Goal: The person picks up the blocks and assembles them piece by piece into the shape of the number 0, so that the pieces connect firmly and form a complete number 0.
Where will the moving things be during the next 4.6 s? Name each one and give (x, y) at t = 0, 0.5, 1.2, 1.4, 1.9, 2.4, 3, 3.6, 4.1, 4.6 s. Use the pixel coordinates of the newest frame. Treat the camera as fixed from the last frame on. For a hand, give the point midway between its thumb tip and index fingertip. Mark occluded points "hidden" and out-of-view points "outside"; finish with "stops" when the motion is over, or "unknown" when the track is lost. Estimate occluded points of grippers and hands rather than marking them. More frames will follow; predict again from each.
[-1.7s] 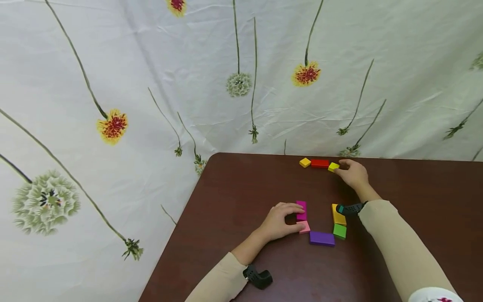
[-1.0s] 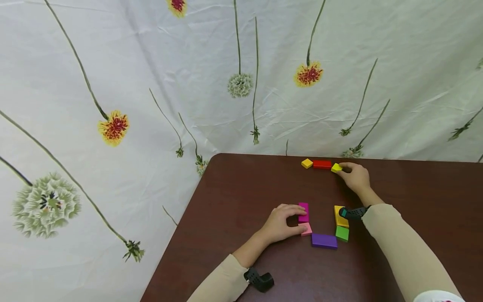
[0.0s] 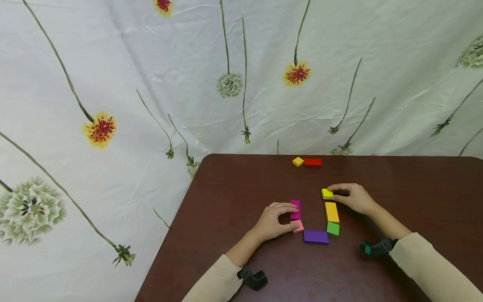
small golden-yellow square block: (298, 161) (298, 161) (298, 161) (298, 161) (298, 161) (298, 161) (298, 161) (300, 163) (295, 173) (292, 186)
left hand: (289, 217) (289, 217) (289, 217) (289, 218) (289, 217) (288, 209) (285, 163) (287, 161) (285, 171) (283, 185)
right hand: (320, 193) (320, 195) (320, 193) (320, 194) (318, 203) stops

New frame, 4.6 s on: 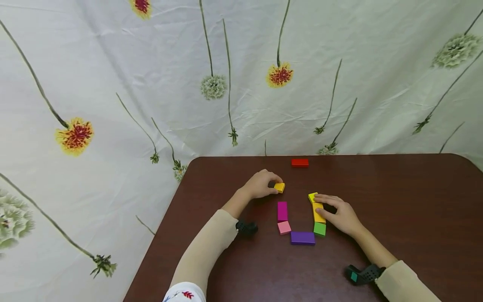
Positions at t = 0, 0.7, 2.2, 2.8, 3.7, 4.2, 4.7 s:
small golden-yellow square block: (279, 187) (283, 193) (285, 197) stops
left hand: (271, 187) (274, 193) (274, 195) (275, 203) stops

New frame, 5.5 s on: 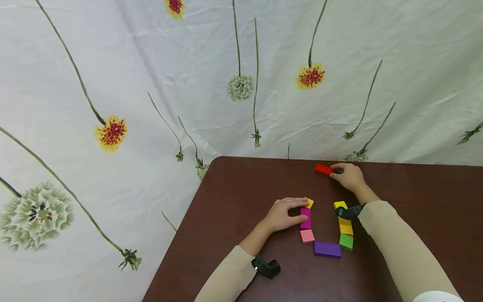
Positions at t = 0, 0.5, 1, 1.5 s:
red rectangular block: (324, 169) (326, 175) (325, 188) (323, 195)
right hand: (321, 171) (324, 177) (324, 189) (322, 195)

